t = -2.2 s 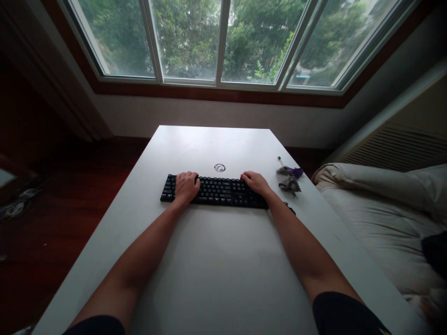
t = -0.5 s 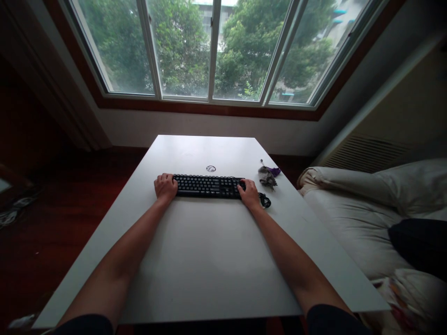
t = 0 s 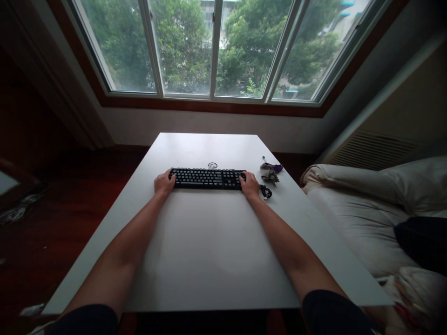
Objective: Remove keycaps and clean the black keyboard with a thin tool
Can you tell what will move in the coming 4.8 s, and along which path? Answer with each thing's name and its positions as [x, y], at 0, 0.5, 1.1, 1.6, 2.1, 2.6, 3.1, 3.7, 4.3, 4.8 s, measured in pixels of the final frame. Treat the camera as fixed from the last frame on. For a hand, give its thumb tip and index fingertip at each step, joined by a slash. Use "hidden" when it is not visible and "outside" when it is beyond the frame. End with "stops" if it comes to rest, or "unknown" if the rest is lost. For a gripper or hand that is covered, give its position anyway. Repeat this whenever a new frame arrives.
black keyboard: [208, 179] [209, 176] [208, 178] [217, 171] [218, 179] [218, 178] [220, 176] [227, 170] [233, 168] [235, 168]
left hand: [174, 176]/[171, 171] [168, 177]/[168, 174] [170, 179]/[168, 174] [184, 184]/[180, 173] [184, 183]/[180, 172] [184, 182]/[181, 171] [186, 182]/[184, 173] [197, 179]/[192, 173] [203, 175]/[199, 167] [205, 177]/[201, 166]
right hand: [242, 178]/[242, 173] [243, 177]/[244, 173] [245, 178]/[246, 176] [259, 170]/[258, 166] [268, 187]/[266, 184] [264, 172]/[267, 172] [263, 166]/[268, 165] [272, 173]/[274, 171] [272, 174]/[277, 171] [274, 182]/[279, 174]

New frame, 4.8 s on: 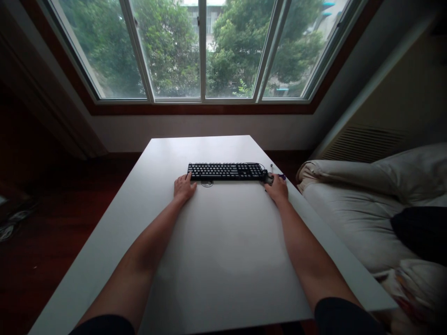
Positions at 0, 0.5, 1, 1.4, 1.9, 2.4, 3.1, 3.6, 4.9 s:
grey cloth: [269, 180] [270, 182] [266, 187] [269, 186] [271, 189] stops
left hand: [196, 183]/[192, 172] [197, 185]/[194, 173] [194, 191]/[193, 180] [192, 201]/[194, 192] [192, 205]/[192, 193] [191, 210]/[189, 196] [192, 211]/[191, 197] [196, 212]/[198, 195] [197, 206]/[197, 192]
right hand: [267, 184]/[272, 176] [269, 182]/[273, 175] [265, 187]/[266, 185] [267, 181]/[272, 177] [207, 208]/[208, 195] [210, 211]/[210, 198] [210, 211]/[209, 199] [205, 207]/[204, 194] [207, 203]/[207, 191]

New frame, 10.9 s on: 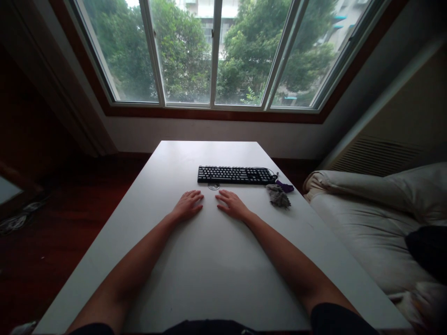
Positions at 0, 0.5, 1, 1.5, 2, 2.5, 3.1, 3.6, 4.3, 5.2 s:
black keyboard: [235, 175] [235, 175] [235, 175] [235, 175] [235, 175] [235, 175] [235, 175] [235, 175] [235, 175] [222, 180]
left hand: [202, 207]/[204, 197] [202, 206]/[205, 197] [203, 206]/[205, 197] [205, 206]/[206, 197] [205, 202]/[207, 195] [206, 205]/[206, 193] [206, 205]/[206, 193] [206, 205]/[206, 193] [199, 195]/[199, 190] [186, 182]/[182, 177]
right hand: [219, 207]/[216, 197] [219, 206]/[216, 197] [219, 206]/[216, 197] [219, 207]/[216, 198] [218, 206]/[216, 196] [216, 206]/[216, 194] [217, 206]/[216, 194] [216, 206]/[216, 194] [242, 179]/[243, 175] [233, 189]/[234, 187]

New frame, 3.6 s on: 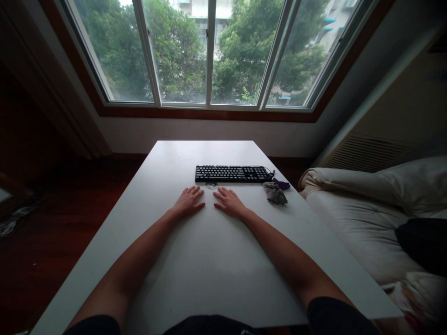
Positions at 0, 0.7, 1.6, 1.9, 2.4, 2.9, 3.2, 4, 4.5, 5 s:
black keyboard: [233, 174] [232, 173] [220, 179] [216, 184] [213, 187] stops
grey cloth: [275, 194] [275, 194] [275, 194] [275, 194] [275, 194] [275, 194] [275, 194] [278, 181] [258, 171] [245, 169]
left hand: [204, 204]/[204, 192] [196, 195]/[197, 189] [183, 181]/[179, 176] [181, 180]/[179, 176] [180, 183]/[179, 179] [178, 182]/[178, 187] [179, 184]/[178, 188] [183, 184]/[180, 182] [181, 184]/[179, 182] [183, 183]/[179, 179]
right hand: [215, 205]/[214, 193] [239, 177]/[240, 173] [231, 187]/[232, 185] [225, 193]/[227, 191] [229, 205]/[227, 197] [256, 184]/[253, 182] [256, 170]/[253, 166] [273, 186]/[276, 185] [262, 175]/[265, 172] [273, 200]/[278, 197]

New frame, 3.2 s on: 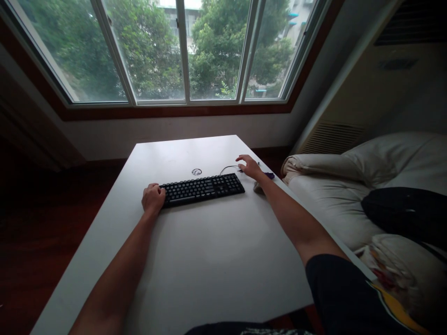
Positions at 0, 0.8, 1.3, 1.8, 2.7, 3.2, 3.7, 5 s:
black keyboard: [200, 190] [201, 190] [200, 189] [200, 190] [176, 186] [169, 186] [167, 186] [161, 185]
grey cloth: [259, 188] [261, 178] [239, 170] [226, 169] [226, 169] [226, 169] [216, 170] [144, 171]
purple cleaning tool with thin stem: [269, 176] [269, 176] [269, 176] [269, 176] [269, 176] [260, 175] [237, 166] [155, 165]
small black keycap puller: hidden [264, 194] [264, 194] [262, 192] [236, 187] hidden hidden hidden
left hand: [162, 189]/[162, 194] [167, 190]/[164, 187] [165, 189]/[163, 187] [167, 188]/[162, 184] [144, 187]/[139, 183] [129, 188]/[129, 186] [154, 190]/[152, 185] [151, 192]/[149, 184]
right hand: [241, 165]/[237, 162] [258, 179]/[260, 177] [247, 169]/[249, 166] [259, 193]/[263, 189] [238, 190]/[233, 185] [258, 171]/[266, 170] [237, 166]/[238, 162] [153, 166]/[154, 163]

